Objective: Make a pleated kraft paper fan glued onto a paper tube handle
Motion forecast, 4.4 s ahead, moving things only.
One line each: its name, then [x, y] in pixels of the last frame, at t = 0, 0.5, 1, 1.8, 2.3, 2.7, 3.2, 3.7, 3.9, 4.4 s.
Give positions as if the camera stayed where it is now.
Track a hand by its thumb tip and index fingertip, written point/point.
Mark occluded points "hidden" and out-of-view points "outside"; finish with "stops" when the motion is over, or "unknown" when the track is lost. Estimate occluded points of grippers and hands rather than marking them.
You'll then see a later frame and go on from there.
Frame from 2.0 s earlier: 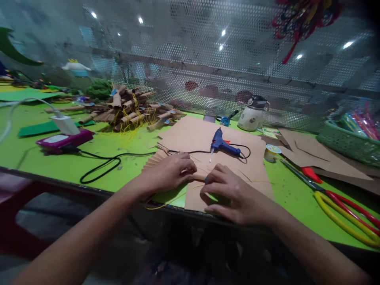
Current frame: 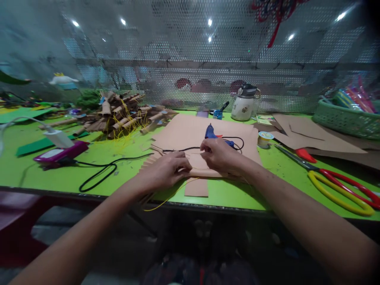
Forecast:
pleated kraft paper fan with tube handle and yellow string: [151, 162] [149, 163] [146, 165] [149, 163] [146, 167] [145, 168] stops
left hand: [190, 172]/[190, 174] [192, 173]/[191, 175] [188, 172]/[188, 175] [189, 172]/[185, 173] [194, 173]/[189, 177] [192, 174]/[189, 177] [190, 175]/[190, 177] [198, 176]/[191, 180] [193, 175]/[189, 179] [191, 173]/[190, 175]
right hand: [204, 153]/[202, 152] [205, 198]/[205, 199] [208, 171]/[207, 175] [204, 164]/[203, 166] [202, 166]/[203, 170] [203, 175]/[203, 175] [202, 177]/[203, 178] [206, 169]/[206, 172] [202, 154]/[204, 160] [201, 155]/[202, 157]

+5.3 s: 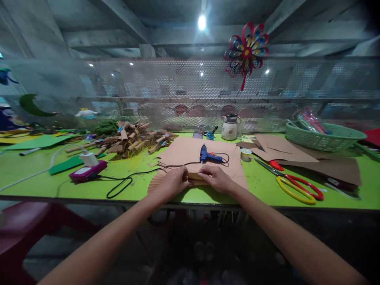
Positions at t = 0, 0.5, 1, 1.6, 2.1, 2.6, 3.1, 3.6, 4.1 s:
pleated kraft paper fan with tube handle and yellow string: [156, 182] [155, 182] [156, 179] [161, 189] [161, 173] [160, 169] [155, 196] [157, 175] [193, 181]
left hand: [190, 182]/[187, 178] [189, 182]/[189, 182] [188, 181]/[194, 180] [194, 180]/[193, 181] [186, 178]/[196, 178] [189, 178]/[191, 182] [185, 185]/[192, 187] stops
right hand: [200, 175]/[199, 178] [201, 182]/[199, 185] [202, 186]/[198, 184] [200, 180]/[193, 179] [203, 180]/[194, 178] [198, 179]/[200, 176] [199, 184]/[197, 183] [198, 182]/[198, 183] [203, 184]/[203, 184]

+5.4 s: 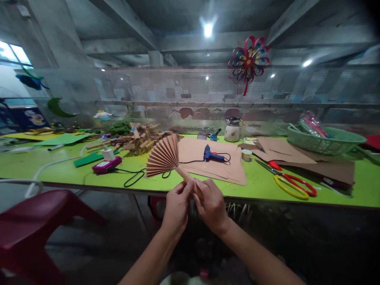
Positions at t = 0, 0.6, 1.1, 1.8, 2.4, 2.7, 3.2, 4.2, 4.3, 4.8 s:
pleated kraft paper fan with tube handle and yellow string: [169, 159] [164, 158] [166, 154] [172, 150] [171, 154] [171, 155] [169, 158] [172, 159] [173, 158] [176, 160]
left hand: [194, 182]/[196, 181] [189, 182]/[191, 179] [191, 182]/[193, 180] [194, 183]/[197, 182] [193, 184]/[196, 181] [193, 184]/[196, 183] [183, 189]/[190, 186] [189, 196]/[200, 191] [190, 194]/[200, 186] [194, 193]/[195, 186]
right hand: [196, 192]/[194, 181] [202, 203]/[199, 194] [203, 202]/[202, 195] [199, 201]/[202, 212] [200, 202]/[195, 198] [200, 203]/[195, 197] [193, 215]/[190, 211] [196, 201]/[187, 202] [197, 200]/[190, 204] [196, 199]/[192, 201]

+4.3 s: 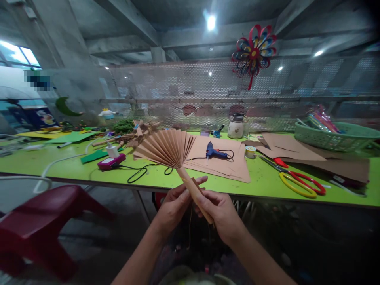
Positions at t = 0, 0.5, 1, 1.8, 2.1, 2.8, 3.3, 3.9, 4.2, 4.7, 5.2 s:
pleated kraft paper fan with tube handle and yellow string: [173, 155] [177, 157] [180, 157] [173, 160] [174, 165] [172, 163] [182, 158] stops
left hand: [191, 191]/[201, 183] [195, 190]/[197, 183] [194, 188]/[197, 185] [190, 183]/[192, 182] [192, 185]/[193, 184] [190, 183]/[193, 182] [195, 184]/[199, 183] stops
right hand: [198, 197]/[191, 201] [197, 197]/[193, 198] [204, 202]/[195, 212] [203, 229]/[205, 242] [199, 229]/[199, 240] [232, 212]/[235, 225] [202, 210]/[198, 207] [203, 209]/[201, 208] [205, 208]/[202, 210] [206, 211]/[205, 213] [205, 212]/[204, 211]

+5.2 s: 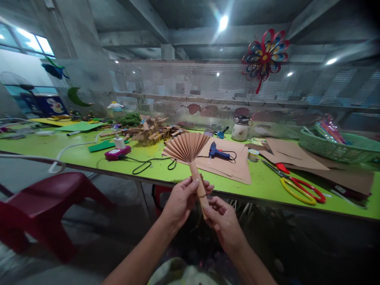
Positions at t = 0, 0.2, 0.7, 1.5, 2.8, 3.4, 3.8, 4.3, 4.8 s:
pleated kraft paper fan with tube handle and yellow string: [189, 154] [188, 155] [191, 155] [191, 159] [182, 161] [181, 158] [181, 160] [186, 160] [187, 160]
left hand: [200, 181]/[204, 181] [200, 182]/[202, 180] [202, 184]/[204, 184] [203, 189]/[206, 186] [198, 187]/[200, 184] [195, 184]/[197, 182] [196, 183]/[197, 180] [200, 185]/[202, 185] [197, 186]/[200, 184]
right hand: [206, 206]/[204, 206] [207, 207]/[206, 209] [208, 208]/[204, 205] [204, 201]/[203, 199] [217, 207]/[211, 214] [204, 214]/[201, 203] [198, 213]/[198, 219] [199, 216]/[200, 223] [206, 225]/[208, 235]

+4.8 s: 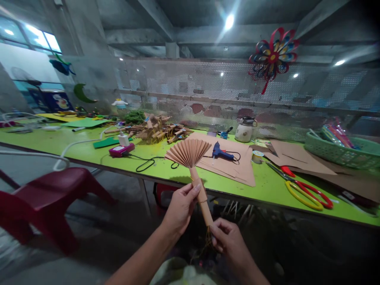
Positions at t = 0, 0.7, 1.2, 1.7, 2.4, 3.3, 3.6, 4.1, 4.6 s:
pleated kraft paper fan with tube handle and yellow string: [191, 158] [180, 157] [177, 153] [176, 153] [178, 154] [176, 155] [174, 151] [183, 148] [184, 153]
left hand: [201, 186]/[203, 183] [197, 177]/[197, 177] [198, 172]/[198, 172] [197, 174]/[197, 172] [195, 175]/[195, 175] [193, 175]/[194, 174] [191, 174]/[192, 171] [196, 180]/[199, 176] [198, 183]/[200, 180]
right hand: [209, 224]/[210, 235] [207, 227]/[203, 228] [196, 198]/[197, 197] [199, 214]/[197, 221] [203, 242]/[198, 244] [206, 261]/[198, 254] [214, 242]/[210, 243] [202, 208]/[198, 208] [203, 205]/[201, 207]

